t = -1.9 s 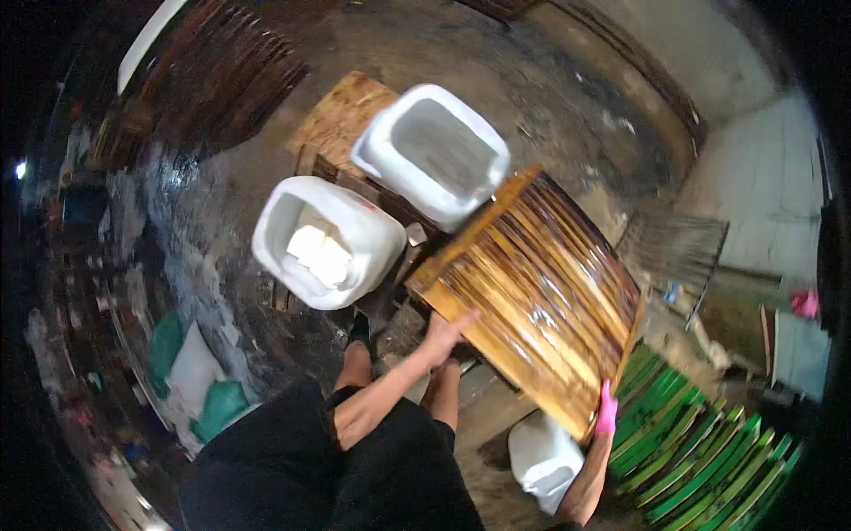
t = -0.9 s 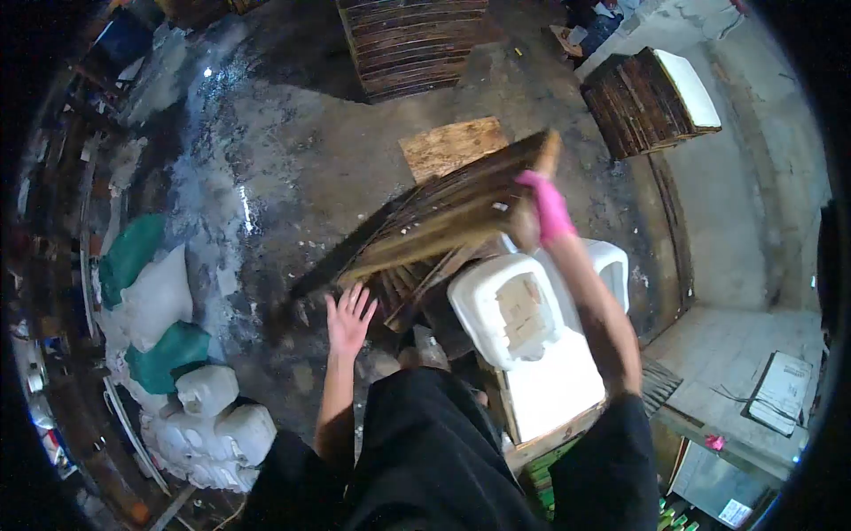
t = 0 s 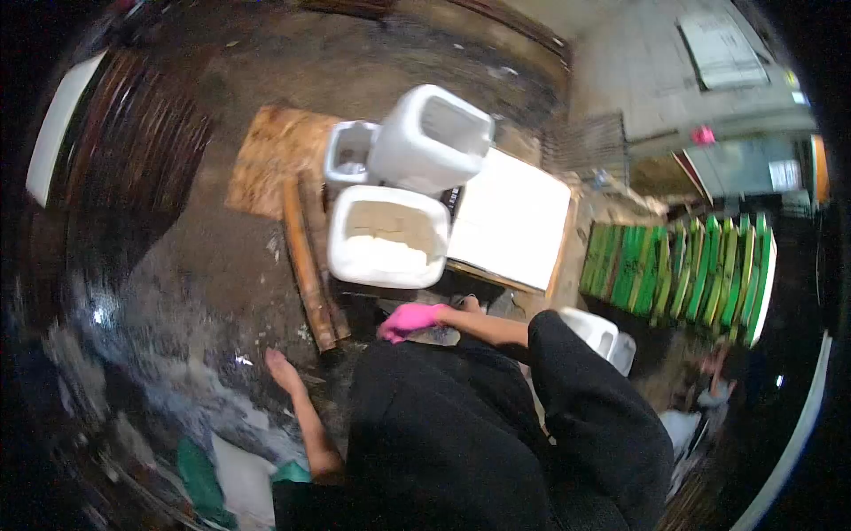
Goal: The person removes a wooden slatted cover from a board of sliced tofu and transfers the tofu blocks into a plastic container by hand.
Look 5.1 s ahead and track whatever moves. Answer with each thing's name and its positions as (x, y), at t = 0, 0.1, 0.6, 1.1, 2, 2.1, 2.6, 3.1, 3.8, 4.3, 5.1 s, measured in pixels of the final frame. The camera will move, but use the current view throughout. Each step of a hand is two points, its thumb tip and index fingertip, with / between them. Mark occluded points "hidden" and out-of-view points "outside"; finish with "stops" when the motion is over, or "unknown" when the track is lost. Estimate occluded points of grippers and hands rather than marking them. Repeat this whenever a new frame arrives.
batch of white tofu blocks: hidden hidden (538, 273) (538, 273) (537, 274) (543, 274) (548, 265) (405, 233) (428, 249) (424, 250) hidden
left hand: (283, 355)/(278, 351) (280, 315)/(271, 311) (392, 246)/(362, 268) (363, 251)/(347, 261) (366, 252)/(351, 263) (356, 255)/(344, 262) (339, 261)/(330, 275) (320, 246)/(327, 248) (326, 246)/(328, 248) (327, 244)/(328, 246) (316, 250)/(304, 252)
right hand: (387, 328)/(394, 339) (456, 302)/(455, 307) (560, 280)/(561, 277) (554, 273)/(556, 269) (552, 263)/(538, 260) (560, 266)/(546, 262) (574, 252)/(550, 245) (411, 203)/(402, 213) (407, 232)/(417, 240) (412, 238)/(416, 233) (543, 271)/(542, 267)

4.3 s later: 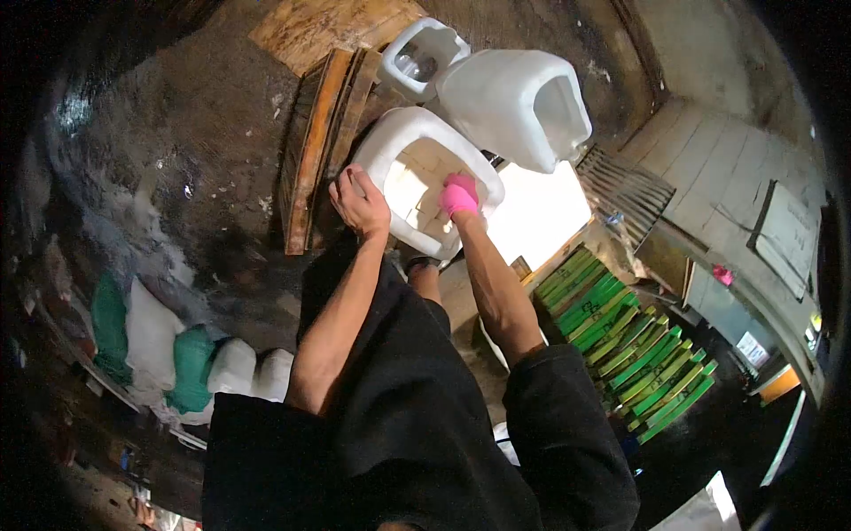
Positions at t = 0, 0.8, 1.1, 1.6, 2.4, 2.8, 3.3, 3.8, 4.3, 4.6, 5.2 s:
batch of white tofu blocks: (499, 251) (499, 251) (501, 251) (507, 256) (453, 209) (428, 187) stops
left hand: (359, 168)/(355, 166) (339, 164)/(321, 155) (340, 168)/(338, 157) (355, 174)/(352, 163) stops
right hand: (442, 192)/(447, 188) (526, 274)/(526, 269) (521, 261)/(518, 254) (526, 261)/(518, 249) (493, 205)/(461, 178) (462, 163)/(439, 146) (456, 147)/(456, 147) (444, 159)/(452, 161) (436, 152)/(448, 149) (432, 155)/(440, 154) (428, 158)/(443, 160)

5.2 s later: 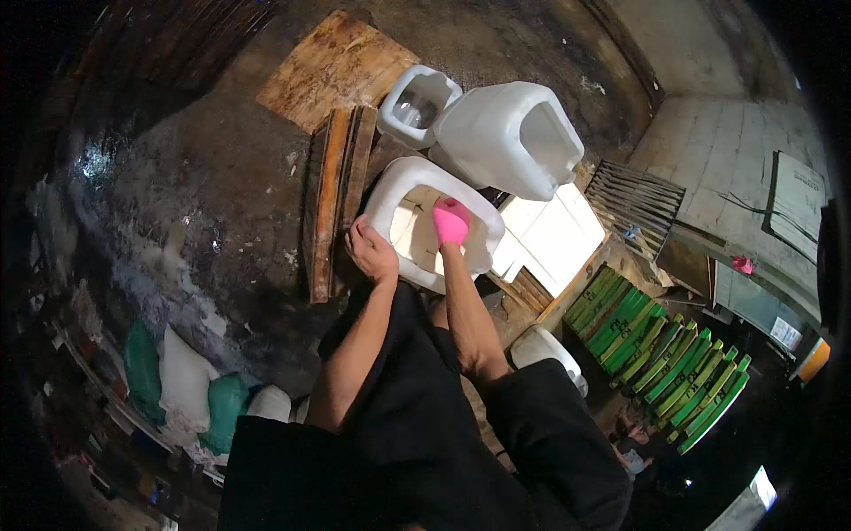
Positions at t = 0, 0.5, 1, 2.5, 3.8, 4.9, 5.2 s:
batch of white tofu blocks: hidden hidden hidden (527, 277) (475, 231) hidden hidden
left hand: (365, 224)/(364, 217) (364, 224)/(365, 217) (365, 225)/(366, 216) (351, 231)/(343, 222) (363, 227)/(358, 218) (366, 226)/(365, 216) (357, 234)/(366, 217)
right hand: (432, 203)/(447, 203) (434, 198)/(440, 199) (430, 197)/(433, 202) (529, 272)/(526, 272) (465, 230)/(472, 223) (453, 228)/(464, 227) (533, 285)/(510, 281)

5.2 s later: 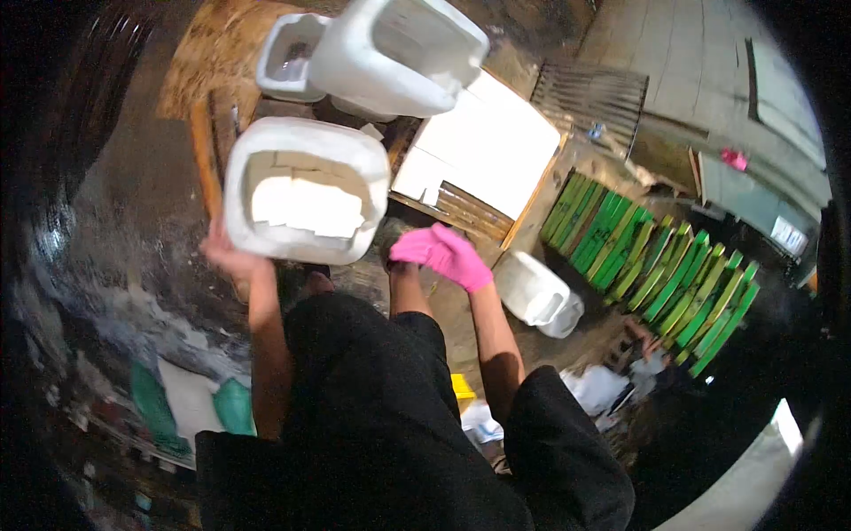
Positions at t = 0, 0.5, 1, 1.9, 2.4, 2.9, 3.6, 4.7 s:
batch of white tofu blocks: (412, 182) (412, 182) (420, 188) (281, 195) (285, 182) hidden hidden hidden
batch of white tofu blocks: hidden (502, 200) (502, 200) (502, 200) (502, 200) (502, 200) (504, 199) (508, 236)
left hand: (210, 234)/(221, 209) (406, 179)/(396, 170) (417, 177)/(400, 167) (267, 259)/(265, 231) (188, 299)/(198, 274) (326, 227)/(309, 205) (294, 230)/(256, 217) (370, 218)/(338, 198)
right hand: (435, 227)/(402, 229) (432, 187)/(442, 184) (444, 181)/(426, 180) (257, 175)/(265, 178) (277, 146)/(276, 148) (411, 230)/(381, 225) (524, 205)/(527, 202) (553, 232)/(525, 215)

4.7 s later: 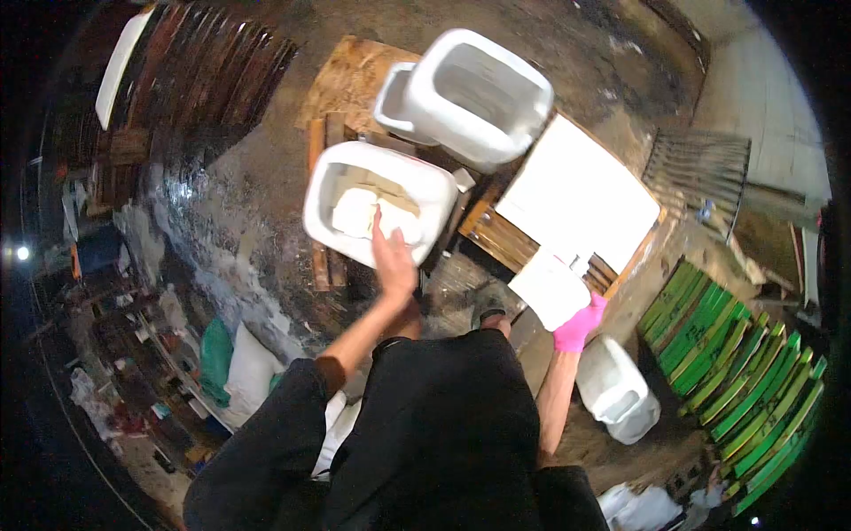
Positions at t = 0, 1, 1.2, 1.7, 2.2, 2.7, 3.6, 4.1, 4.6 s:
batch of white tofu blocks: (549, 287) (388, 211) (391, 212) hidden hidden hidden hidden hidden hidden
batch of white tofu blocks: (556, 246) (556, 246) (556, 246) (556, 246) (562, 251) (571, 254) (408, 219) (431, 222) hidden
left hand: (399, 229)/(379, 208) (289, 236)/(309, 224) (303, 226)/(311, 212) (428, 223)/(418, 223) (406, 216)/(387, 227) (414, 215)/(396, 235) (370, 206)/(383, 226) (379, 219)/(417, 227) (339, 215)/(363, 218)
right hand: (596, 290)/(567, 265) (378, 185)/(391, 193) (384, 193)/(391, 195) (574, 264)/(567, 254) (590, 256)/(589, 252) (601, 250)/(586, 236) (385, 198)/(391, 198) (413, 202)/(424, 206) (367, 204)/(371, 194)

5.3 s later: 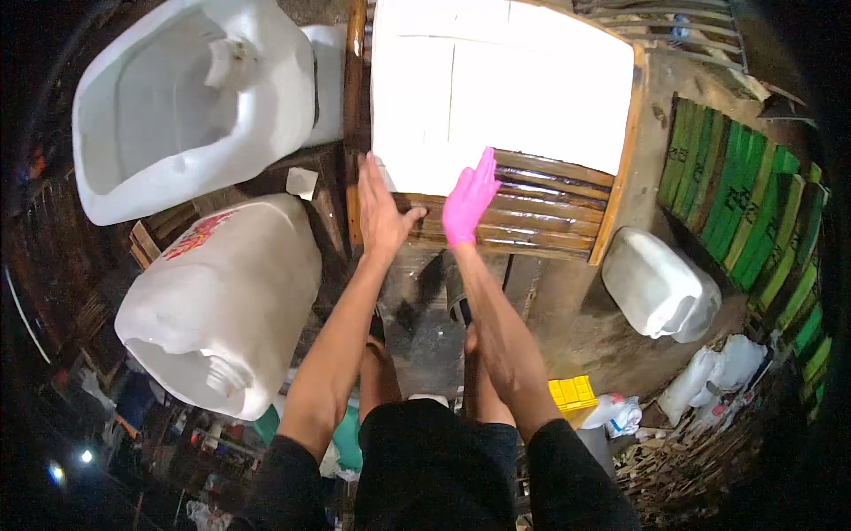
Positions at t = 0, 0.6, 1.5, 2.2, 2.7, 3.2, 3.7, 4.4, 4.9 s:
batch of white tofu blocks: (425, 170) (426, 169) (205, 374) (218, 306) (215, 308) (211, 294) (206, 296) hidden hidden
left hand: (420, 206)/(370, 156) (424, 195)/(370, 145) (163, 377)/(144, 348) (164, 328)/(160, 311) (165, 336)/(162, 326) (187, 321)/(187, 310) (175, 335)/(194, 310) (209, 288)/(219, 274) (228, 390)/(209, 367)
right hand: (470, 169)/(489, 149) (464, 131)/(435, 139) (190, 409)/(193, 401) (197, 269)/(202, 268) (199, 268)/(204, 267) (190, 264)/(194, 259) (196, 287)/(198, 284) (395, 389)/(386, 363) (631, 160)/(640, 151)

